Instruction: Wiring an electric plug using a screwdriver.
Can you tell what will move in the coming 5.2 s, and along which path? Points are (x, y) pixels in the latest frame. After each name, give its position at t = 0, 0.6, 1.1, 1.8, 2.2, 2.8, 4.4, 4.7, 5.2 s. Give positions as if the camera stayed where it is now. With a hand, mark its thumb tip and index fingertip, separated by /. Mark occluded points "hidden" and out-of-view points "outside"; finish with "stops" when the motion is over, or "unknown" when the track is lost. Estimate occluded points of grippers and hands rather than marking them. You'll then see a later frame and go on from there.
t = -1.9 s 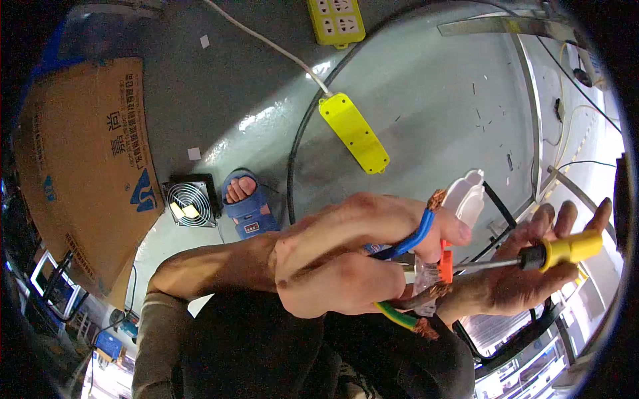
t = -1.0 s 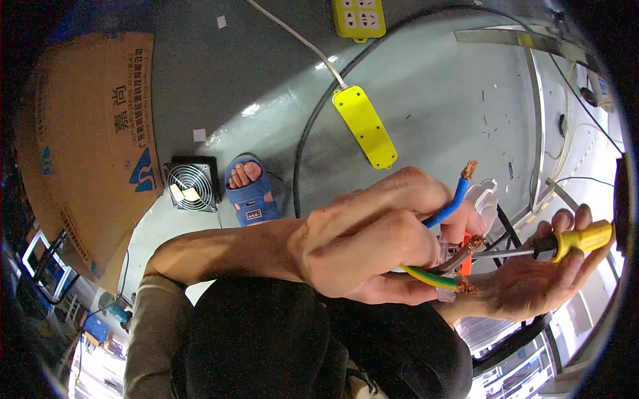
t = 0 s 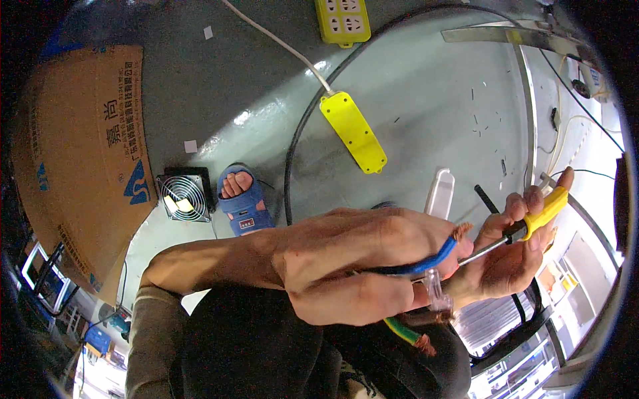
yellow-handled screwdriver: (526, 227) (479, 265) (475, 277) (468, 261) (462, 270) (467, 250) (483, 260) (468, 273) (550, 300)
three-core cable with stripped ends: (394, 289) (409, 244) (394, 221) (384, 198) (384, 204) (371, 200) (372, 205) (369, 215) (365, 221)
clear plastic plug base with pins: (433, 286) (442, 226) (450, 222) (445, 227) (441, 236) (439, 233) (438, 249) (429, 256) (405, 233)
orange and white hinged plug cover: (439, 204) (418, 158) (458, 160) (461, 194) (463, 203) (456, 193) (449, 266) (447, 255) (450, 230)
left hand: (398, 290)/(412, 289) (437, 267)/(386, 249) (418, 239)/(360, 240) (413, 228)/(390, 209) (411, 230)/(385, 210) (408, 223)/(375, 193) (410, 231)/(369, 217) (401, 266)/(371, 227) (404, 269)/(373, 231)
right hand: (543, 233)/(559, 174) (452, 265)/(461, 233) (425, 254)/(466, 229) (404, 281)/(465, 207) (400, 290)/(460, 218) (415, 256)/(463, 206) (435, 322)/(492, 224) (402, 294)/(444, 235) (555, 338)/(566, 300)

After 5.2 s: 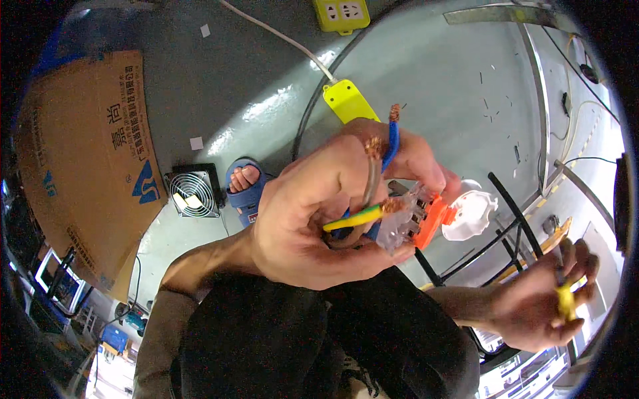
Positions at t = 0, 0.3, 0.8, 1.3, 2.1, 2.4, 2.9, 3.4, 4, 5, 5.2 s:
yellow-handled screwdriver: (564, 292) (538, 281) (534, 303) (510, 277) (514, 280) (493, 220) (481, 294) (554, 332) (558, 303) (506, 264) (485, 262)
three-core cable with stripped ends: (359, 207) (351, 210) (337, 199) (362, 233) (390, 182) (391, 183) (393, 191) (379, 208) (375, 216) (371, 209) (367, 209)
clear plastic plug base with pins: (403, 219) (393, 216) (382, 200) (428, 229) (434, 205) (459, 184) (437, 169) (434, 193) (413, 193) (406, 186) (403, 195)
orange and white hinged plug cover: (452, 214) (451, 201) (452, 216) (446, 230) (469, 240) (493, 199) (451, 237) (454, 245) (464, 224) (452, 223) (450, 208)
left hand: (405, 259)/(366, 217) (402, 245)/(354, 221) (394, 254)/(353, 210) (415, 266)/(375, 224) (428, 209)/(396, 163) (417, 203)/(394, 174) (429, 228)/(419, 118) (414, 271)/(422, 131) (410, 277)/(417, 135) (417, 270)/(397, 132) (410, 265)/(403, 142)
right hand: (569, 335)/(581, 293) (558, 336)/(559, 283) (537, 340)/(593, 302) (555, 312)/(587, 283) (423, 270)/(454, 215) (486, 228)/(467, 182) (426, 243)/(466, 223) (575, 335)/(572, 301) (567, 342)/(575, 288) (486, 296)/(533, 211) (455, 284)/(487, 215)

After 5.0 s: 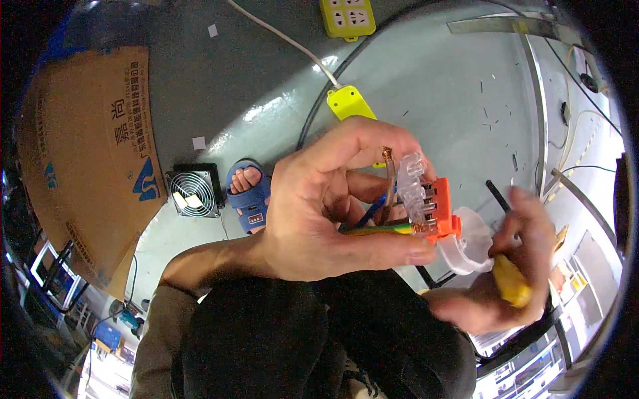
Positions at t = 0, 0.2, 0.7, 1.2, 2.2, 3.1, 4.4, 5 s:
yellow-handled screwdriver: (504, 269) (484, 268) (548, 290) (530, 271) (541, 260) (477, 259) (481, 261) (474, 278)
three-core cable with stripped ends: (379, 214) (375, 214) (379, 241) (375, 238) (387, 252) (394, 253) (384, 241) (377, 247)
clear plastic plug base with pins: (413, 194) (410, 203) (425, 247) (421, 244) (433, 255) (443, 256) (444, 236) (445, 256)
orange and white hinged plug cover: (455, 229) (452, 215) (461, 199) (457, 193) (462, 201) (446, 195) (448, 257) (458, 249)
left hand: (421, 273)/(406, 141) (413, 269)/(411, 152) (429, 261)/(428, 209) (427, 255)/(423, 204) (426, 268)/(437, 223) (422, 271)/(444, 218) (413, 274)/(436, 195) (412, 252)/(435, 220)
right hand: (485, 299)/(530, 220) (455, 288)/(487, 223) (566, 329)/(587, 264) (571, 299)/(592, 245) (562, 274)/(590, 234) (429, 277)/(458, 205) (434, 262)/(451, 207) (427, 280)/(455, 213)

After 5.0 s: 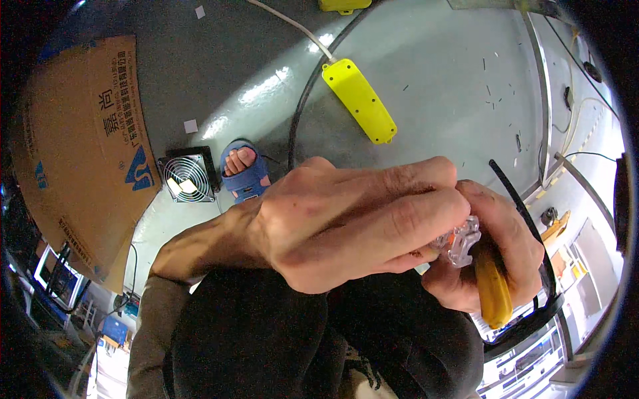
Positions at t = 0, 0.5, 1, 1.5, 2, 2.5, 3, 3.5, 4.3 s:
yellow-handled screwdriver: (487, 264) (495, 253) (500, 245) (558, 274) (546, 257) (554, 224) (552, 212) (552, 211) (483, 316)
three-core cable with stripped ends: (381, 228) (374, 234) (416, 239) (361, 208) (366, 219) (415, 216) (410, 175) (412, 177) (333, 186)
clear plastic plug base with pins: (457, 239) (458, 261) (459, 234) (432, 209) (436, 218) (454, 225) (459, 233) (460, 240) (410, 232)
orange and white hinged plug cover: (472, 231) (481, 223) (481, 199) (477, 176) (474, 181) (475, 203) hidden hidden (403, 130)
left hand: (420, 234)/(448, 197) (411, 253)/(455, 241) (413, 245)/(459, 194) (423, 234)/(447, 154) (418, 241)/(448, 173) (427, 246)/(463, 176) (428, 242)/(466, 187) (428, 245)/(468, 201) (399, 239)/(416, 183)
right hand: (436, 265)/(467, 191) (428, 281)/(491, 210) (487, 271)/(505, 229) (582, 325)/(563, 274) (583, 308)/(586, 228) (582, 238)/(601, 198) (576, 218)/(588, 181) (581, 228)/(590, 185) (505, 389)/(538, 360)

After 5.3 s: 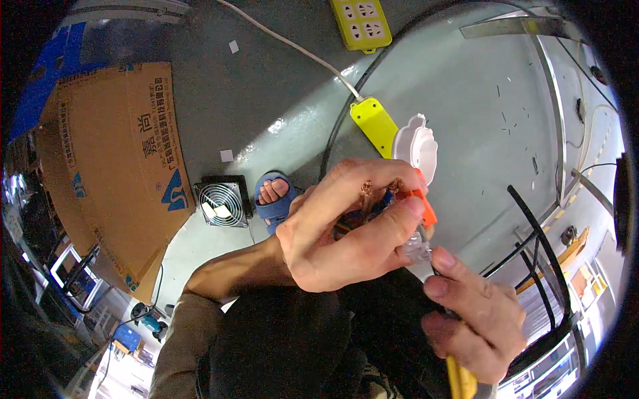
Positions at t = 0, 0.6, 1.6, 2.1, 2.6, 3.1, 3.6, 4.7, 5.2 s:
yellow-handled screwdriver: (454, 354) (482, 336) (485, 337) (487, 359) (483, 345) (493, 340) (451, 352) (579, 288) (489, 256)
three-core cable with stripped ends: (362, 214) (364, 227) (377, 204) (390, 229) (395, 235) (380, 207) (363, 212) (379, 187) (404, 198)
clear plastic plug base with pins: (415, 245) (422, 262) (418, 253) (431, 268) (432, 269) (417, 249) (407, 243) (407, 236) (435, 264)
orange and white hinged plug cover: (418, 170) (422, 175) (425, 185) (437, 187) (436, 186) (416, 174) (404, 175) (416, 170) (448, 220)
left hand: (415, 243)/(433, 200) (414, 244)/(434, 222) (416, 262)/(421, 210) (419, 276)/(436, 242) (409, 260)/(436, 215) (415, 242)/(436, 170) (404, 245)/(415, 212) (428, 254)/(405, 229) (419, 282)/(444, 227)
right hand: (425, 328)/(447, 324) (444, 351)/(479, 330) (458, 365)/(492, 338) (443, 370)/(482, 340) (436, 359)/(472, 337) (464, 365)/(505, 331) (421, 334)/(439, 323) (592, 320)/(591, 282) (441, 299)/(452, 203)

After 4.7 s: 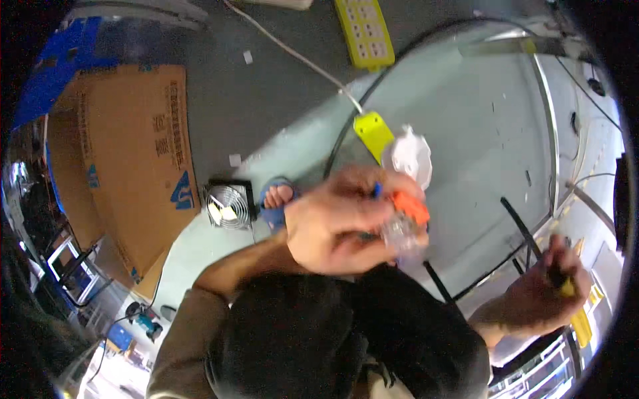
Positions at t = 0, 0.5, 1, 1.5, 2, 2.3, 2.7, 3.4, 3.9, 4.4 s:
yellow-handled screwdriver: (565, 284) (473, 253) (466, 254) (476, 257) (486, 261) (488, 256) (492, 242) (485, 263) (493, 245) (514, 219)
three-core cable with stripped ends: (376, 193) (398, 202) (391, 241) (395, 246) (412, 218) (409, 251) (399, 252) (391, 241) (397, 223) (380, 234)
clear plastic plug base with pins: (400, 234) (425, 260) (423, 252) (430, 258) (432, 267) (441, 266) (439, 259) (439, 244) (425, 214) (413, 203)
orange and white hinged plug cover: (408, 178) (436, 221) (437, 230) (449, 230) (452, 251) (459, 252) (449, 266) (420, 288) (445, 279) (485, 246)
left hand: (418, 250)/(398, 228) (411, 277)/(431, 226) (412, 275)/(440, 217) (411, 270)/(441, 225) (423, 276)/(447, 229) (425, 285)/(453, 230) (427, 290)/(447, 223) (419, 266)/(445, 197) (418, 245)/(442, 185) (390, 202)/(428, 168)
right hand: (580, 315)/(576, 278) (431, 291)/(440, 207) (419, 262)/(439, 213) (427, 266)/(456, 222) (420, 277)/(465, 246) (426, 283)/(466, 247) (420, 283)/(461, 233) (404, 289)/(450, 258) (438, 301)/(471, 246) (505, 231)/(502, 208)

